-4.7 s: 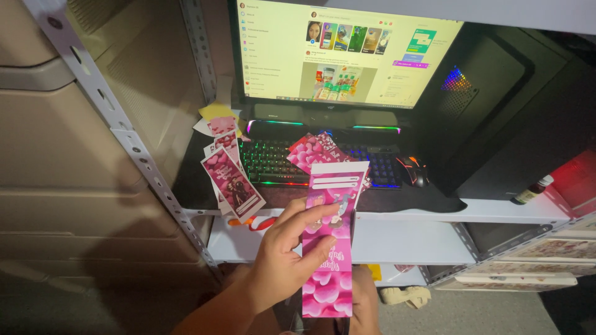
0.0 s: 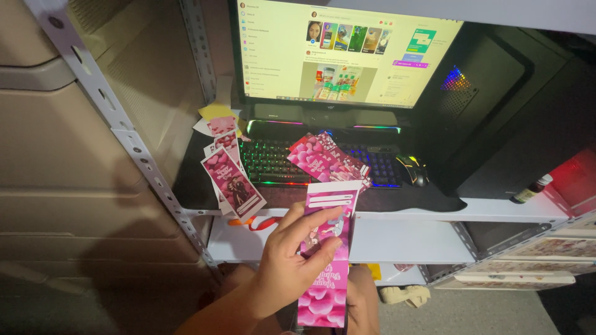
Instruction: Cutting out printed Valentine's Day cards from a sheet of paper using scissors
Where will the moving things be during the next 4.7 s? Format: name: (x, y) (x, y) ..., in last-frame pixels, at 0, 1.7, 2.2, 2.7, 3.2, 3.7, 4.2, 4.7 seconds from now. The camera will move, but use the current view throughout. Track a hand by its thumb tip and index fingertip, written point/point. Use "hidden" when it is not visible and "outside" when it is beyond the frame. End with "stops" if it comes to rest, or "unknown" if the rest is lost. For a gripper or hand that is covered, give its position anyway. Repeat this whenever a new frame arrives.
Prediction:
bright pink Valentine card with pastel couple: (327, 253) (327, 260) (328, 265) (321, 263) (313, 266) (301, 213) (278, 200) (273, 205)
black-handled scissors: hidden hidden hidden hidden (412, 215) (407, 229) (341, 263) (339, 259)
left hand: (336, 237)/(338, 208) (336, 246)/(339, 216) (337, 253)/(339, 222) (334, 252)/(341, 225) (317, 245)/(335, 201) (341, 234)/(335, 242) (330, 215)/(325, 194) (329, 216)/(326, 197)

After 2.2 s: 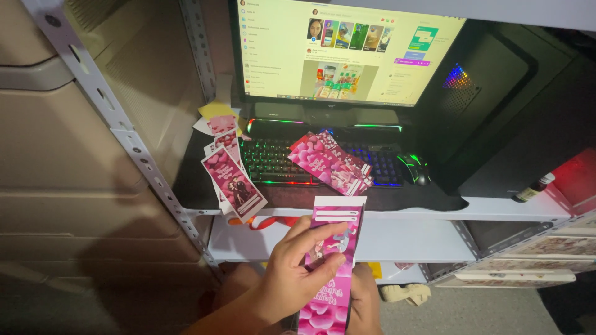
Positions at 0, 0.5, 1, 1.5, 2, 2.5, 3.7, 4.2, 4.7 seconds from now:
bright pink Valentine card with pastel couple: (331, 268) (324, 265) (315, 268) (303, 213) (281, 202) (275, 207) stops
black-handled scissors: hidden hidden (415, 216) (410, 230) (344, 266) (343, 261) stops
left hand: (340, 255)/(343, 224) (337, 254)/(345, 226) (320, 247)/(338, 202) (343, 235)/(338, 243) (333, 217)/(327, 196) stops

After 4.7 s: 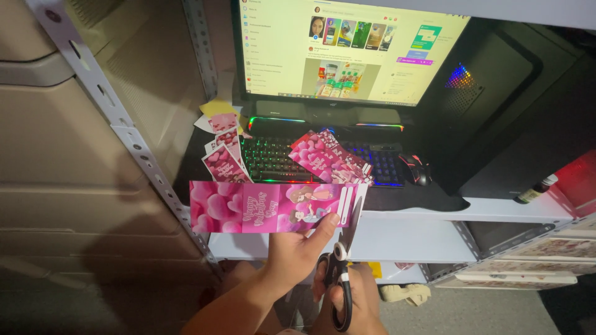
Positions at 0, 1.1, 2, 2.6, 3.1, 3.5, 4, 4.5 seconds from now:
bright pink Valentine card with pastel couple: (275, 207) (282, 209) (284, 213) (292, 215) (308, 183) (329, 157) (327, 171) (327, 171)
black-handled scissors: (341, 258) (342, 259) (344, 259) (348, 259) (380, 252) (375, 257) (374, 255) (363, 218)
dark pink Valentine card with couple in black: (225, 167) (225, 167) (225, 167) (225, 167) (225, 167) (225, 167) (225, 167) (226, 193)
left hand: (333, 216)/(328, 197) (334, 217)/(329, 197) (336, 223)/(332, 205) (339, 227)/(333, 208) (310, 215)/(300, 186) (335, 180)/(311, 152) (291, 212)/(279, 185) (262, 222)/(252, 197)
right hand: (338, 291)/(319, 300) (340, 288)/(323, 306) (347, 288)/(321, 302) (347, 288)/(325, 304) (367, 275)/(351, 287) (365, 279)/(349, 292) (362, 276)/(351, 289) (349, 230)/(349, 235)

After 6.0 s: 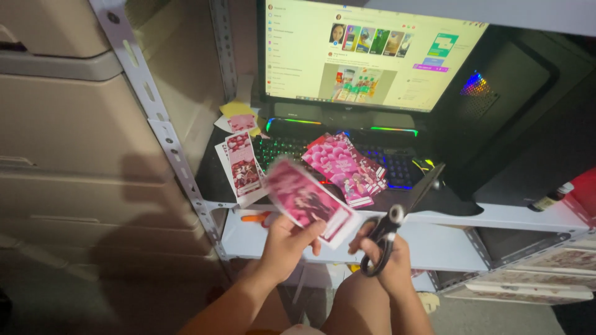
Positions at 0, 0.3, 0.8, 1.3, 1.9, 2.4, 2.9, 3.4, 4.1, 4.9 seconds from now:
black-handled scissors: (395, 217) (344, 266) (347, 261) (345, 261) (345, 259) (346, 258) stops
dark pink Valentine card with couple in black: (309, 202) hidden (262, 183) (270, 179) (283, 176) hidden hidden hidden hidden hidden
left hand: (324, 226)/(316, 230) (327, 215)/(316, 204) (335, 217)/(329, 201) (334, 217)/(331, 203) (336, 217)/(333, 202) (337, 215)/(332, 199) (338, 215)/(331, 199) (338, 215)/(332, 198) (338, 214)/(333, 199) (339, 221)/(337, 210)
right hand: (360, 242)/(358, 240) (338, 295)/(323, 283) (345, 295)/(327, 290) (341, 294)/(325, 291) (343, 287)/(326, 294) (348, 287)/(324, 276) (350, 289)/(326, 277) (351, 288)/(331, 274) (351, 286)/(332, 289) (352, 290)/(332, 284)

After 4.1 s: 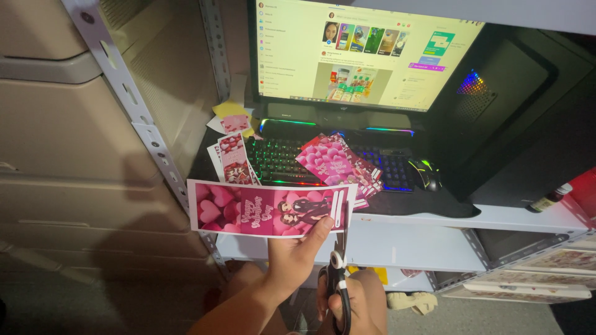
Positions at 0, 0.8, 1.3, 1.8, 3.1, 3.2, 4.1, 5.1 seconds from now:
black-handled scissors: (337, 264) (339, 264) (342, 264) (340, 265) (349, 262) (347, 265) (347, 272) (347, 272)
dark pink Valentine card with couple in black: (271, 209) (275, 218) (276, 221) (276, 224) (321, 188) (323, 183) (331, 159) (334, 160)
left hand: (328, 218)/(322, 203) (329, 225)/(327, 215) (331, 231)/(327, 219) (331, 235)/(325, 218) (326, 231)/(321, 190) (325, 230)/(328, 193) (332, 226)/(332, 175) (333, 229)/(334, 176)
right hand: (339, 295)/(322, 296) (340, 298)/(322, 291) (346, 298)/(325, 288) (343, 298)/(323, 292) (344, 289)/(326, 305) (345, 294)/(324, 301) (354, 311)/(326, 302) (353, 311)/(325, 304)

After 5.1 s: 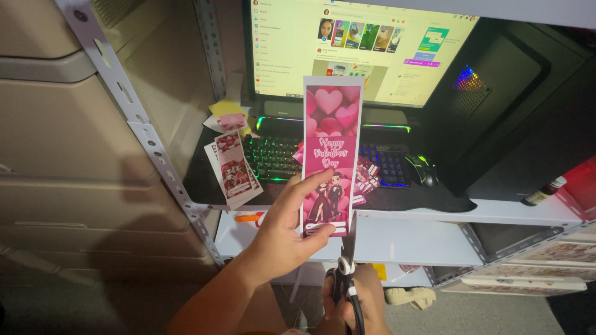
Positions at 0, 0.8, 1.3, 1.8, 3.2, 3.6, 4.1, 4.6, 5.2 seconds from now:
black-handled scissors: (346, 268) (346, 269) (345, 269) (347, 274) (352, 276) stops
dark pink Valentine card with couple in black: (331, 157) (332, 158) (332, 159) (333, 161) (339, 162) (338, 162) (345, 173) (343, 173) (343, 187)
left hand: (331, 225)/(330, 173) (331, 227)/(332, 175) (330, 227)/(331, 176) (334, 233)/(333, 180) (338, 237)/(338, 181) (338, 237)/(337, 181) (340, 245)/(341, 191) (343, 244)/(340, 191) (339, 234)/(340, 197)
right hand: (352, 307)/(324, 300) (351, 310)/(324, 301) (353, 308)/(322, 300) (351, 310)/(327, 309) (356, 321)/(337, 312) (355, 317)/(340, 314) (355, 319)/(337, 313) (353, 319)/(343, 315) (339, 307)/(335, 307)

